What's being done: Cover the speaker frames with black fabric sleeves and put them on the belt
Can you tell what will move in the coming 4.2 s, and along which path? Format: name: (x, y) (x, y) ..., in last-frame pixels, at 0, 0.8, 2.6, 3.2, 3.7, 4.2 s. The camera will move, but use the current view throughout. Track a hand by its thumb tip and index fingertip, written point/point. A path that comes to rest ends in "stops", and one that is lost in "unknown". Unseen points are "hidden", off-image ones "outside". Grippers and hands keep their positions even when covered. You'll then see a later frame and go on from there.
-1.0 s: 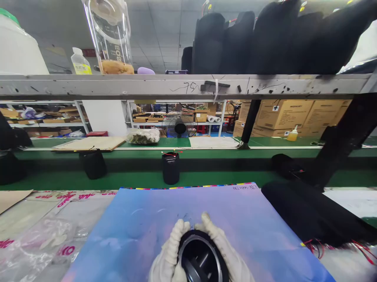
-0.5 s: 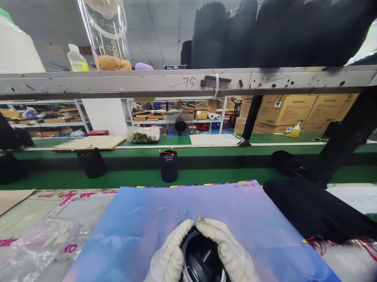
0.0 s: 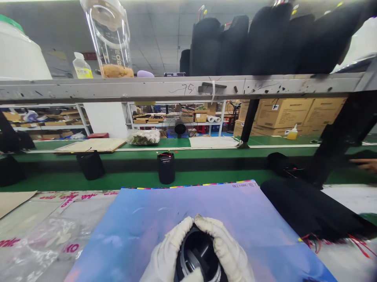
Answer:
black fabric-covered speaker frame: (199, 255) (204, 240) (216, 270) (215, 250) (196, 253) (191, 274)
left hand: (194, 269)/(188, 222) (155, 213)/(151, 216) (222, 241)/outside (214, 223)/(234, 227) (160, 235)/(169, 228) (168, 216)/(183, 216)

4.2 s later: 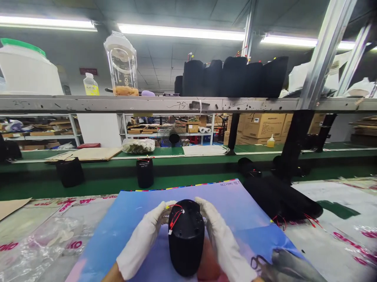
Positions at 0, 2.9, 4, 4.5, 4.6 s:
black fabric-covered speaker frame: (186, 237) (181, 221) (181, 222) (181, 225) (180, 225)

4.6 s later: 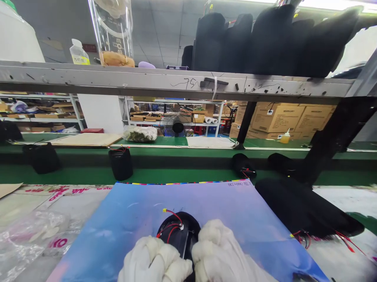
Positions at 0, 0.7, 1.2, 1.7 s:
black fabric-covered speaker frame: (180, 246) (179, 252) (182, 260) (173, 247)

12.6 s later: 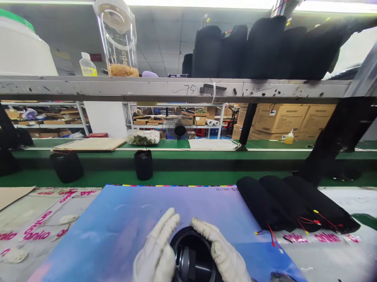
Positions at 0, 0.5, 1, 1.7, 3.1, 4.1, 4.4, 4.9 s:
black fabric-covered speaker frame: hidden (173, 238) (189, 236) (190, 219) (190, 226) stops

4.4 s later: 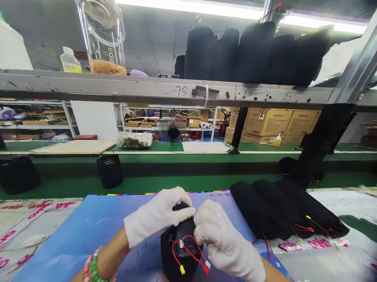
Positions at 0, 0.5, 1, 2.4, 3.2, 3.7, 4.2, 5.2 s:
black fabric-covered speaker frame: (181, 244) (180, 245) (182, 246) (182, 251) (181, 249) (179, 247) (176, 249) (174, 170)
left hand: (191, 208)/(188, 210) (183, 206)/(184, 204) (156, 262)/(167, 243) (177, 252)/(181, 266) (177, 250)/(178, 235) (159, 267)/(150, 206) (177, 279)/(164, 256) (148, 219)/(150, 208)
right hand: (207, 232)/(201, 243) (234, 264)/(227, 263) unknown

